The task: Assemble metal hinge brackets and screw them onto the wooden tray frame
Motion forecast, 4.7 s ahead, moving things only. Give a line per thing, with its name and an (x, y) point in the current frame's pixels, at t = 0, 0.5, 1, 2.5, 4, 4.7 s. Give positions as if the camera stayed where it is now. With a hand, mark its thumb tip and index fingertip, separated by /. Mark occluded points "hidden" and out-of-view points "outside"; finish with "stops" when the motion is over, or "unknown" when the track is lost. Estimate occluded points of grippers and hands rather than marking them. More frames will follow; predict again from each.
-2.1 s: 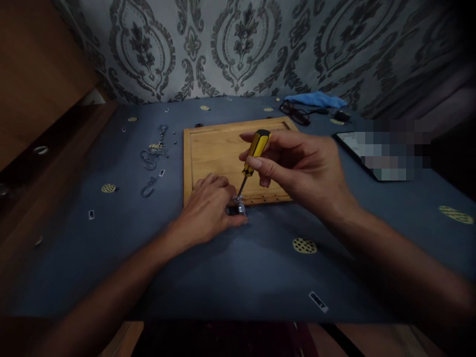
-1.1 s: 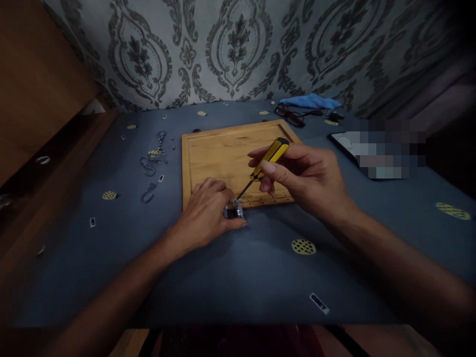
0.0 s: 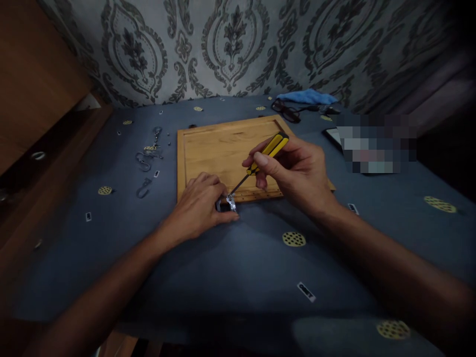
yellow and black screwdriver: (260, 161) (261, 163) (255, 162) (256, 160) (255, 163) (243, 157)
right hand: (250, 156)/(253, 159) (249, 160)/(251, 159) (246, 162)/(242, 164) (238, 170)/(241, 165) (236, 172)/(243, 170) (226, 166)/(237, 170)

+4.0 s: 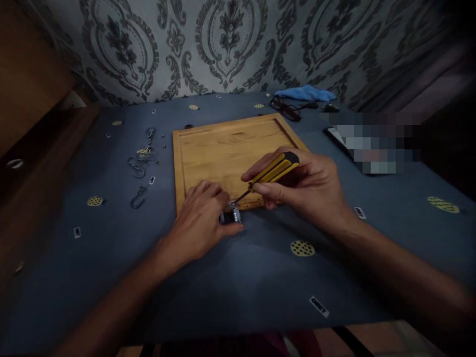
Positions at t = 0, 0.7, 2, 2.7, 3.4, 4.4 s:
yellow and black screwdriver: (266, 176) (252, 170) (268, 167) (257, 172) (249, 171) (253, 176)
right hand: (245, 188)/(249, 181) (234, 183)/(243, 183) (246, 174)/(263, 171) (244, 185)/(242, 176) (235, 182)/(236, 180) (237, 184)/(237, 179)

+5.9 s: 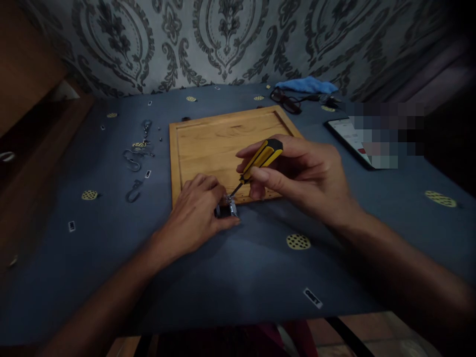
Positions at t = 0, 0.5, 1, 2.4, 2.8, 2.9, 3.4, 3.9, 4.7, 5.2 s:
yellow and black screwdriver: (255, 166) (259, 166) (259, 169) (259, 169) (257, 167) (258, 169) (258, 170) (259, 169) (255, 169) (233, 160)
right hand: (242, 175)/(238, 166) (243, 175)/(246, 162) (245, 175)/(248, 162) (238, 182)/(253, 173) (248, 173)/(245, 154) (246, 175)/(251, 162) (252, 173)/(248, 154) (253, 175)/(245, 152) (240, 176)/(248, 170) (213, 170)/(230, 163)

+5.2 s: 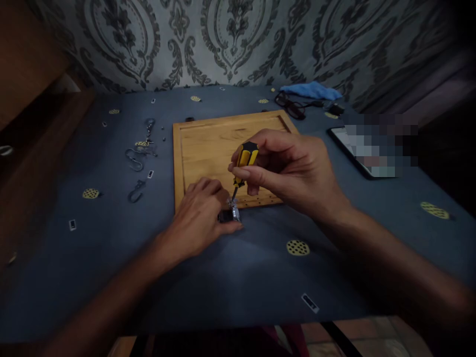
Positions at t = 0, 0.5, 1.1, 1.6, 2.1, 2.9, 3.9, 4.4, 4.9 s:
yellow and black screwdriver: (242, 169) (241, 168) (248, 170) (255, 175) (259, 179) (260, 176) (258, 182) (259, 181) (273, 171)
right hand: (222, 179)/(238, 171) (232, 172)/(229, 166) (244, 172)/(230, 155) (246, 178)/(255, 169) (251, 181)/(264, 166) (258, 178)/(248, 158) (249, 190)/(247, 174) (245, 191)/(252, 175) (261, 166)/(275, 161)

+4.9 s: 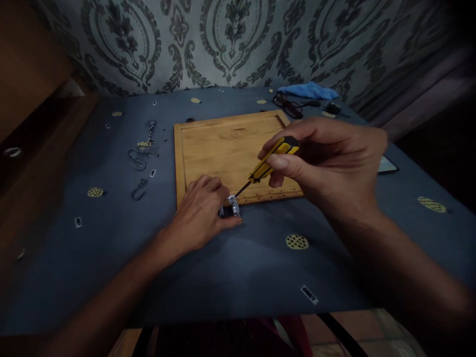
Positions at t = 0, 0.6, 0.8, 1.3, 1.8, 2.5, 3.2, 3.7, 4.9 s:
yellow and black screwdriver: (269, 163) (258, 171) (254, 172) stops
right hand: (258, 158)/(271, 155) (246, 176)/(258, 167) (246, 181)/(240, 166) (248, 183)/(250, 173) (248, 186)/(248, 176) (253, 183)/(231, 161) (242, 192)/(239, 174) (238, 183)/(239, 168) (235, 189)/(261, 176)

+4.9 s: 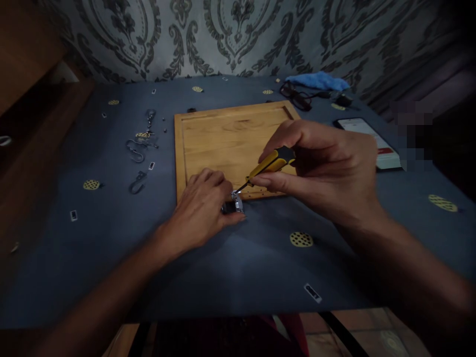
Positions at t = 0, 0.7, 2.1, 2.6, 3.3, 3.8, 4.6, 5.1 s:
yellow and black screwdriver: (266, 168) (266, 164) (268, 168) (261, 174) (275, 153) (272, 150) (289, 136) (277, 143)
right hand: (242, 183)/(271, 169) (248, 179)/(256, 166) (258, 179)/(244, 141) (247, 191)/(254, 164) (263, 163)/(266, 155) (264, 154)/(266, 151) (276, 138)/(277, 139) (267, 147)/(268, 145)

